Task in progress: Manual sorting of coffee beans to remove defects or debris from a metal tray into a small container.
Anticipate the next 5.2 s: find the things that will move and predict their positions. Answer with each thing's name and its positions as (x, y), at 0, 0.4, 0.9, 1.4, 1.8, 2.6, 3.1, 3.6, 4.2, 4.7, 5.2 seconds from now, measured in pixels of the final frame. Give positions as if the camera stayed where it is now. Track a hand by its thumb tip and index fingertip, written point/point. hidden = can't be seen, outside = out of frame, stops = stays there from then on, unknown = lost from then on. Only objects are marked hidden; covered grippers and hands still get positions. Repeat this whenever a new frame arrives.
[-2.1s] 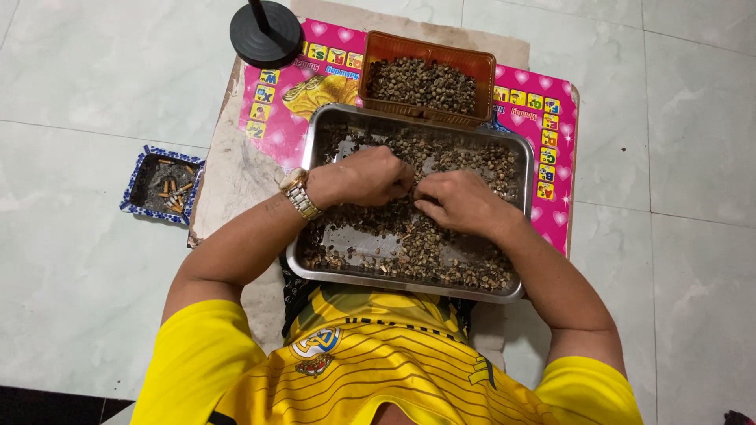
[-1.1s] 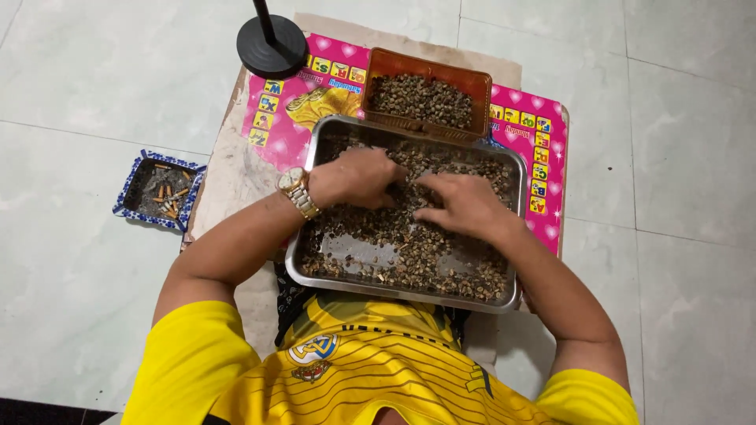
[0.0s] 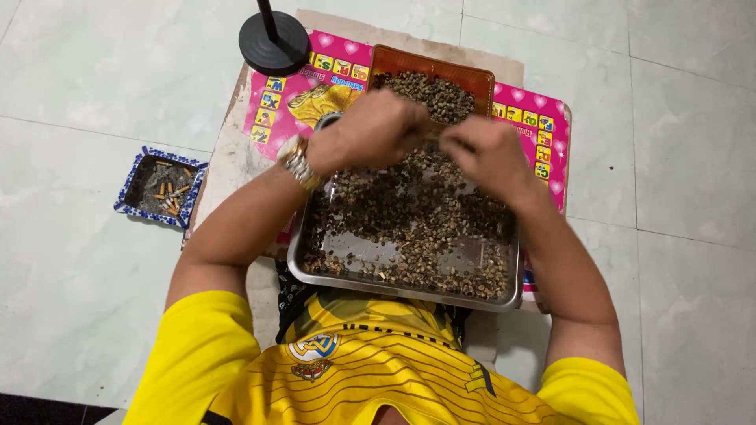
left hand: (414, 130)/(415, 138) (401, 153)/(407, 149) (394, 223)/(394, 218) (412, 142)/(410, 147) (417, 162)/(421, 159) (391, 213)/(386, 212) (390, 220)/(388, 218) (417, 134)/(415, 139) (405, 164)/(408, 164) (391, 217)/(404, 193) (397, 212)/(395, 211)
right hand: (443, 141)/(444, 139) (450, 150)/(454, 133) (422, 237)/(421, 231) (423, 222)/(427, 222) (446, 131)/(451, 128) (424, 225)/(420, 212) (422, 212)/(421, 209) (422, 213)/(425, 211) (454, 116)/(455, 110) (426, 220)/(423, 194) (421, 217)/(415, 210)

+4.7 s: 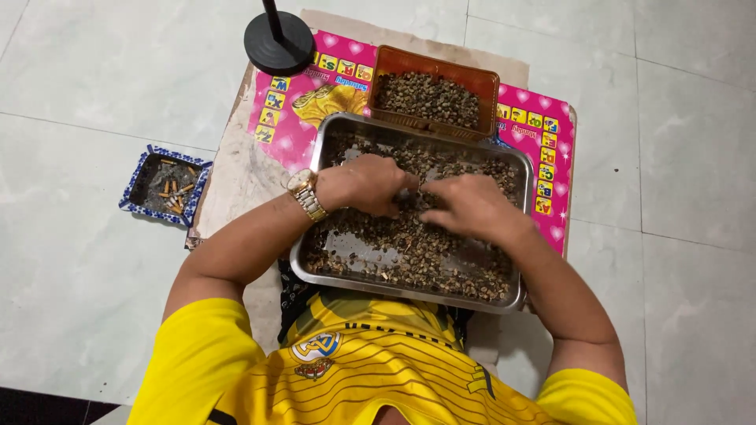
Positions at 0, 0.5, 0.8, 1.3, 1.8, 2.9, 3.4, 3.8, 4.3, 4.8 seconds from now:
left hand: (394, 214)/(407, 190) (400, 210)/(398, 208) (418, 147)/(418, 151) (422, 101)/(429, 95) (388, 232)/(390, 226) (433, 84)/(437, 86) (401, 203)/(399, 197) (398, 206)/(394, 207) (404, 188)/(408, 173) (389, 234)/(391, 231)
right hand: (429, 218)/(427, 192) (424, 215)/(419, 207) (431, 199)/(432, 195) (449, 116)/(448, 95) (421, 247)/(420, 227) (465, 82)/(464, 49) (432, 223)/(435, 206) (425, 205)/(421, 200) (432, 222)/(440, 198) (425, 246)/(420, 235)

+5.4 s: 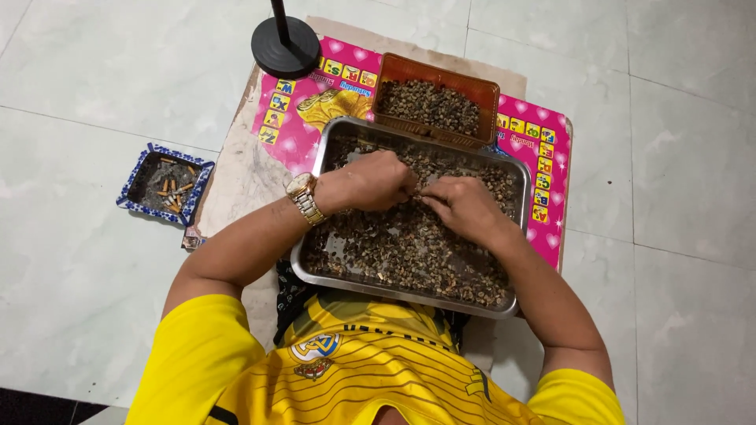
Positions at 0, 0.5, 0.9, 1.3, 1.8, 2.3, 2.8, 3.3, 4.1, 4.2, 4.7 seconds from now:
left hand: (404, 196)/(404, 196) (426, 80)/(424, 78) (371, 188)/(375, 177) (336, 241)/(342, 230) (385, 209)/(382, 208) (391, 182)/(377, 192) (416, 103)/(426, 93) (409, 207)/(413, 185) (415, 123)/(416, 125) (430, 77)/(424, 94) (368, 197)/(369, 194)
right hand: (427, 196)/(425, 192) (428, 191)/(420, 187) (444, 116)/(447, 90) (416, 263)/(414, 238) (426, 243)/(429, 243) (461, 84)/(453, 84) (467, 118)/(463, 98) (432, 217)/(440, 187) (445, 164)/(445, 160) (463, 106)/(456, 101) (452, 230)/(452, 215)

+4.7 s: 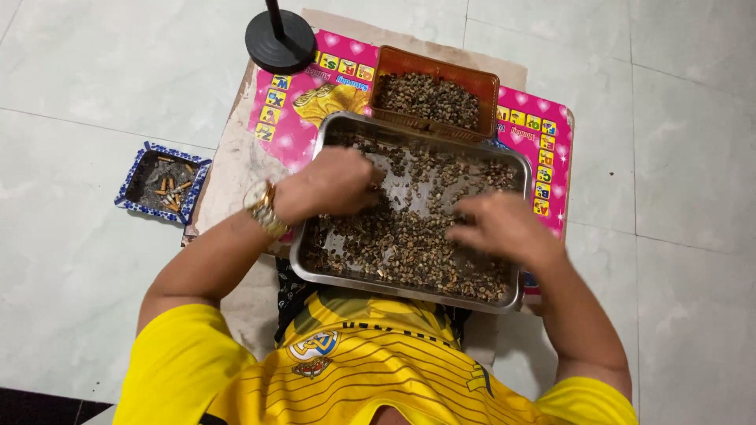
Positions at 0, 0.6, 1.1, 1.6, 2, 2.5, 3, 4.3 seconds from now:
left hand: (368, 193)/(370, 190) (378, 200)/(377, 206) (427, 78)/(426, 94) (432, 76)/(430, 86) (408, 162)/(408, 170) (411, 213)/(419, 191) (370, 215)/(381, 217) (415, 96)/(427, 94)
right hand: (454, 227)/(454, 211) (437, 218)/(436, 215) (458, 79)/(451, 76) (451, 88)/(446, 77) (438, 166)/(436, 167) (449, 223)/(462, 199) (412, 236)/(407, 231) (463, 148)/(446, 138)

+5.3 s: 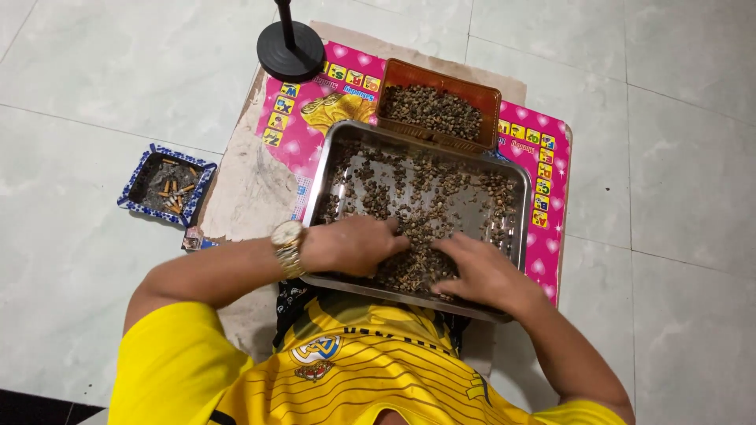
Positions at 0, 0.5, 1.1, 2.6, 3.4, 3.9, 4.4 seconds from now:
left hand: (367, 256)/(401, 243) (421, 195)/(421, 194) (417, 166)/(418, 176) (407, 205)/(406, 200) (406, 198)/(408, 192) (418, 192)/(402, 195) (430, 170)/(412, 174)
right hand: (438, 289)/(435, 244) (435, 203)/(434, 201) (451, 182)/(439, 171) (430, 217)/(426, 203) (443, 181)/(446, 201) (476, 90)/(478, 108) (445, 187)/(447, 169)

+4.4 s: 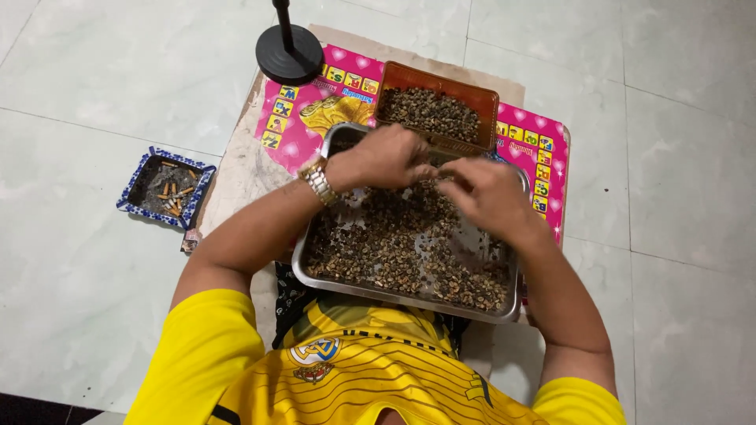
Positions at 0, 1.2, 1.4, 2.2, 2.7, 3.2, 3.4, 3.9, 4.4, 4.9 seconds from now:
left hand: (428, 170)/(410, 174) (396, 207)/(394, 206) (398, 204)/(395, 201) (439, 116)/(452, 92) (399, 210)/(396, 191) (412, 209)/(412, 205) (413, 201)/(408, 202) (415, 198)/(418, 197) stops
right hand: (443, 187)/(445, 169) (434, 210)/(439, 212) (452, 152)/(459, 150) (434, 203)/(435, 194) (420, 229)/(424, 193) (425, 209)/(426, 209) (436, 199)/(434, 202) (436, 199)/(434, 199) (470, 108)/(470, 105) (476, 119)/(484, 89)

